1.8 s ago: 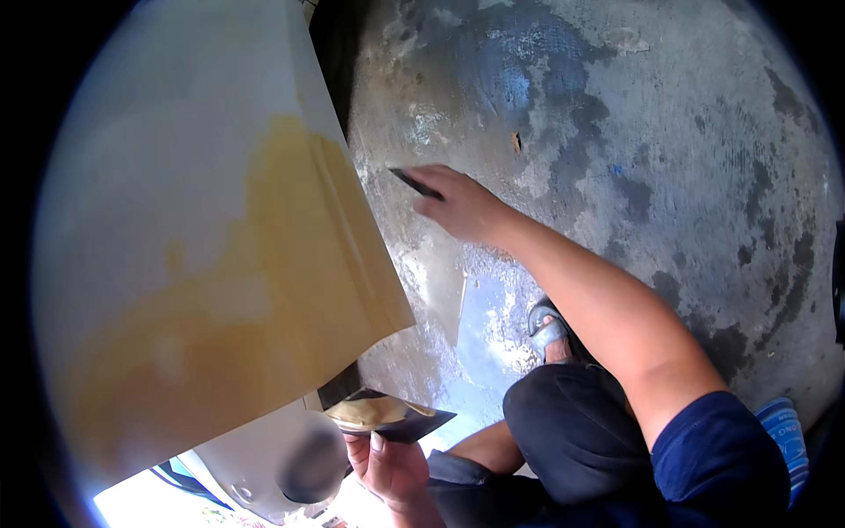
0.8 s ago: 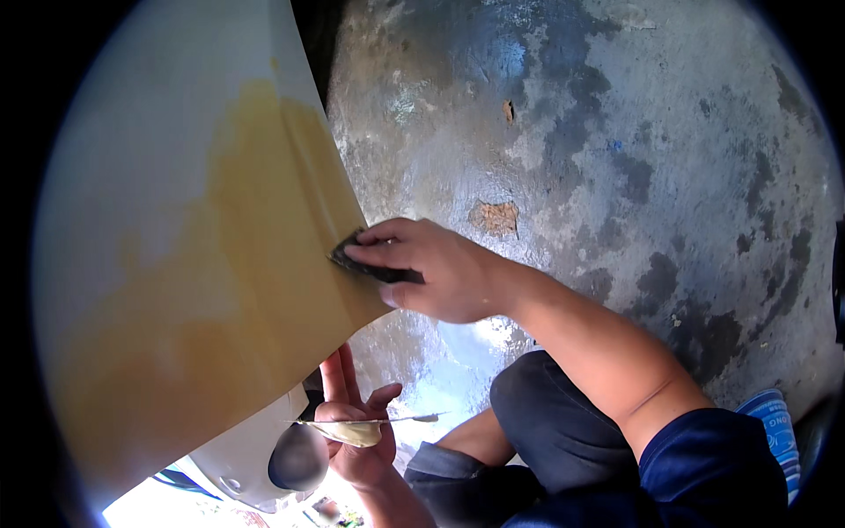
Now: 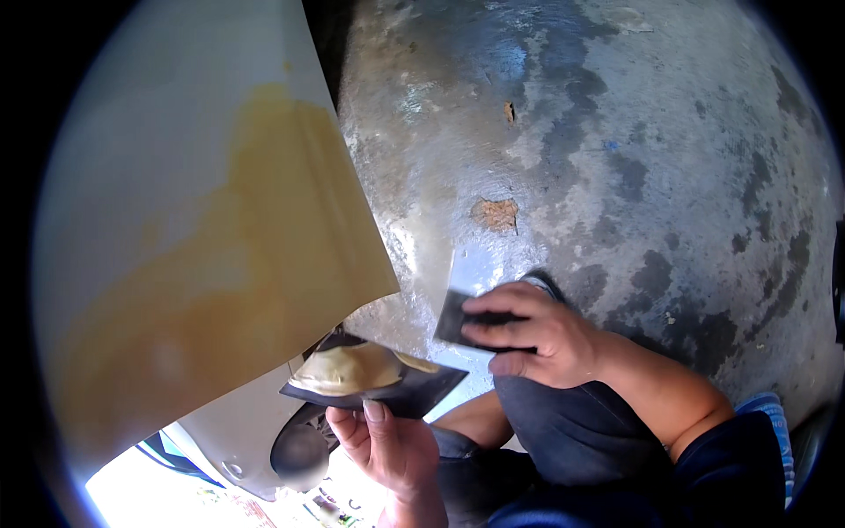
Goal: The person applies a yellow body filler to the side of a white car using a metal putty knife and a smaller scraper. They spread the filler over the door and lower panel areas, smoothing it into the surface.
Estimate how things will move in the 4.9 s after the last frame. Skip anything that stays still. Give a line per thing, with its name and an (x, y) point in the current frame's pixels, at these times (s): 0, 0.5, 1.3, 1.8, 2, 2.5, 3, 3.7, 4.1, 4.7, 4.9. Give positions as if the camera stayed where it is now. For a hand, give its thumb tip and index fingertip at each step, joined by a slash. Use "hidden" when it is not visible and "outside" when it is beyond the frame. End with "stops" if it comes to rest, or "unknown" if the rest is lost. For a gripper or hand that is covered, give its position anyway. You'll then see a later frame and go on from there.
small dark metal scraper: (473, 322) (452, 238) (331, 182) (384, 289) (428, 313) (395, 158) (311, 146) (410, 254) (330, 93) (400, 287) (428, 307)
wide metal putty knife with yellow filler: (370, 376) (347, 385) (371, 368) (352, 374) (360, 370) (392, 400) (373, 396) (360, 405) (368, 413) (359, 417) (353, 417)
left hand: (371, 407)/(340, 387) (352, 410)/(324, 394) (361, 381)/(331, 336) (355, 383)/(334, 332) (356, 397)/(331, 358) (396, 416)/(361, 385) (367, 403)/(357, 385) (359, 415)/(347, 387) (366, 412)/(358, 394) (367, 414)/(360, 398) (364, 421)/(355, 393)
right hand: (495, 372)/(468, 330) (458, 266)/(438, 232) (349, 196)/(338, 178) (405, 324)/(378, 283) (445, 356)/(414, 314) (401, 173)/(387, 135) (326, 158)/(314, 137) (424, 287)/(397, 250) (334, 109)/(327, 95) (420, 315)/(391, 287) (443, 324)/(415, 298)

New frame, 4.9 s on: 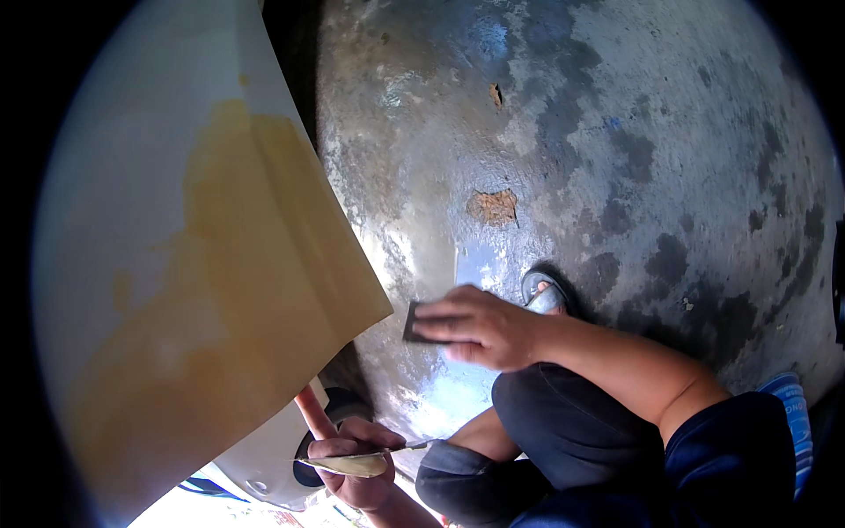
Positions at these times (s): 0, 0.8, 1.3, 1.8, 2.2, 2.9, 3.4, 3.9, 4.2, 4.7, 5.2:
small dark metal scraper: (426, 325) (343, 215) (494, 286) (556, 301) (496, 218) (299, 125) (300, 129) (339, 164) (306, 132) (290, 110) (336, 214)
wide metal putty knife with yellow filler: (354, 459) (357, 456) (396, 415) (391, 377) (353, 415) (376, 406) (370, 411) (369, 417) (372, 415) (374, 420) (367, 423)
left hand: (366, 462)/(353, 434) (364, 452)/(355, 432) (390, 444)/(364, 417) (402, 427)/(368, 402) (364, 450)/(329, 430) (370, 419)/(338, 363) (363, 419)/(364, 389) (360, 426)/(364, 398) (365, 424)/(369, 399) (366, 423)/(373, 407) (360, 423)/(370, 409)
right hand: (445, 342)/(412, 316) (366, 233)/(337, 210) (511, 318)/(474, 284) (559, 372)/(544, 329) (505, 262)/(479, 224) (315, 137)/(303, 127) (314, 139)/(301, 130) (348, 174)/(332, 163) (319, 148)/(308, 139) (306, 118)/(299, 110) (357, 231)/(339, 217)

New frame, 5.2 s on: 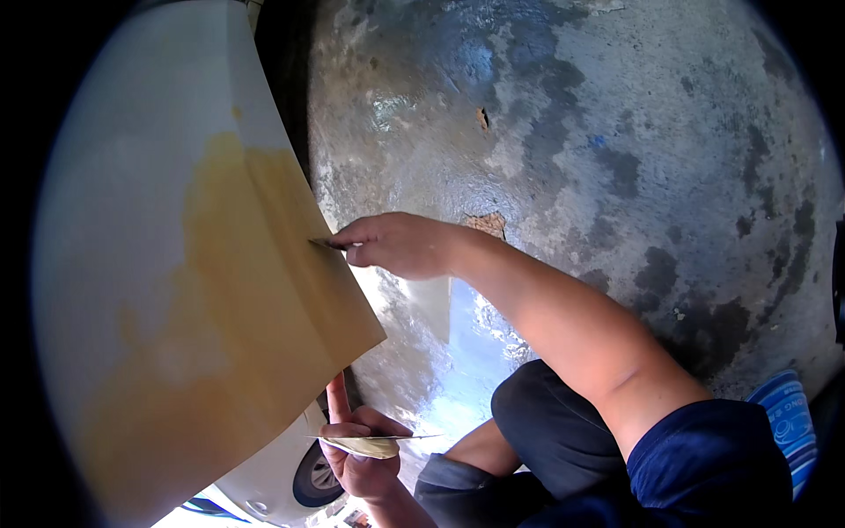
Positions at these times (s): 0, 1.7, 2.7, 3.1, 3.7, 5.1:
small dark metal scraper: (329, 244) (450, 452) (302, 207) (387, 352) (436, 277) (432, 432)
wide metal putty knife with yellow filler: (364, 444) (353, 453) (348, 451) (341, 450) (368, 446) (354, 445)
left hand: (357, 444)/(367, 430) (369, 478)/(339, 457) (351, 459)/(343, 424) (346, 462)/(338, 422) (367, 470)/(328, 452) (362, 466)/(328, 440)
right hand: (350, 261)/(332, 246) (487, 480)/(440, 467) (320, 222)/(307, 203) (413, 379)/(380, 348) (448, 310)/(420, 273) (493, 452)/(441, 431)

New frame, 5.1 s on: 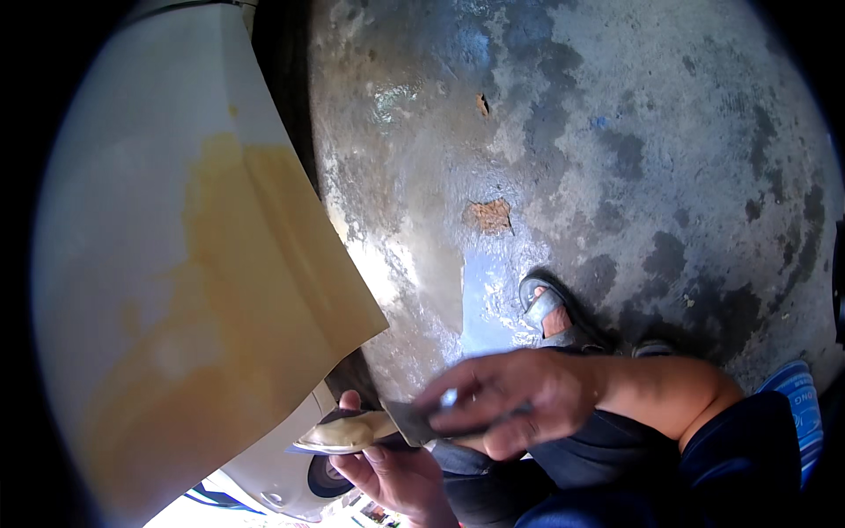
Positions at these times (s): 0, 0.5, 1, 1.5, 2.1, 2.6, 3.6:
small dark metal scraper: (429, 420) (430, 265) (402, 317) (340, 199) (318, 127) (316, 158) (460, 293)
wide metal putty knife with yellow filler: (357, 433) (357, 454) (365, 467) (375, 474) (383, 468) (388, 469) (389, 499)
left hand: (364, 454)/(330, 428) (348, 475)/(312, 446) (358, 478)/(322, 452) (373, 484)/(332, 459) (369, 483)/(337, 458) (379, 481)/(343, 458) (383, 512)/(347, 495)
right hand: (490, 441)/(438, 419) (423, 269)/(412, 262) (417, 330)/(403, 323) (325, 179)/(324, 188) (291, 100)/(303, 129) (293, 121)/(291, 153) (444, 274)/(432, 286)

